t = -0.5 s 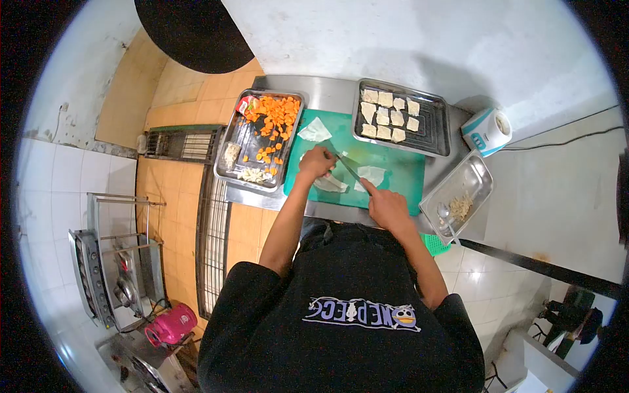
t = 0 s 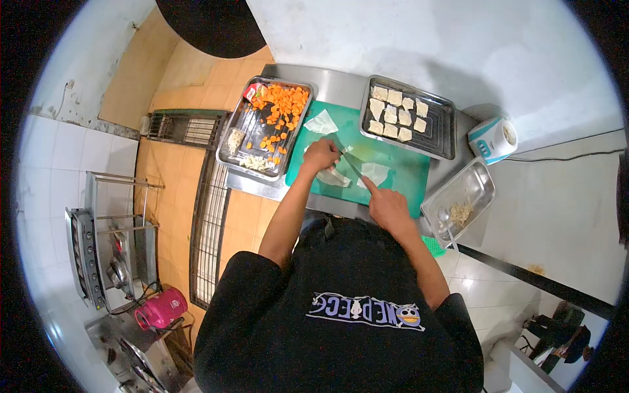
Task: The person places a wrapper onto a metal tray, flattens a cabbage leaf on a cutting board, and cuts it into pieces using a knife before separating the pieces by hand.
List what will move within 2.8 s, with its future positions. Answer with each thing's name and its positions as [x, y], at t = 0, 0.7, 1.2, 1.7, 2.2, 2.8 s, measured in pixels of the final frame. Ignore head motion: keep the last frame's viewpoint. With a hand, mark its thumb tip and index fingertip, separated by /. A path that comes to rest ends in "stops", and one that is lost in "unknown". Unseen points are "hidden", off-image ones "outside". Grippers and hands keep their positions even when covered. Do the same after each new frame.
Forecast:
black-handled kitchen knife: [358, 173] [363, 167] [353, 167] [361, 177] [402, 180] [403, 181]
small pale wrapper strip: [336, 159] [331, 159] [331, 157] [331, 157] [346, 139] [340, 144]
left hand: [337, 155]/[335, 156] [334, 156]/[333, 152] [334, 152]/[331, 154] [332, 151]/[330, 152] [345, 126]/[343, 120] [335, 129]/[335, 122]
right hand: [375, 199]/[366, 178] [385, 192]/[375, 174] [371, 191]/[363, 171] [381, 196]/[370, 177] [406, 205]/[411, 189] [401, 204]/[410, 188]

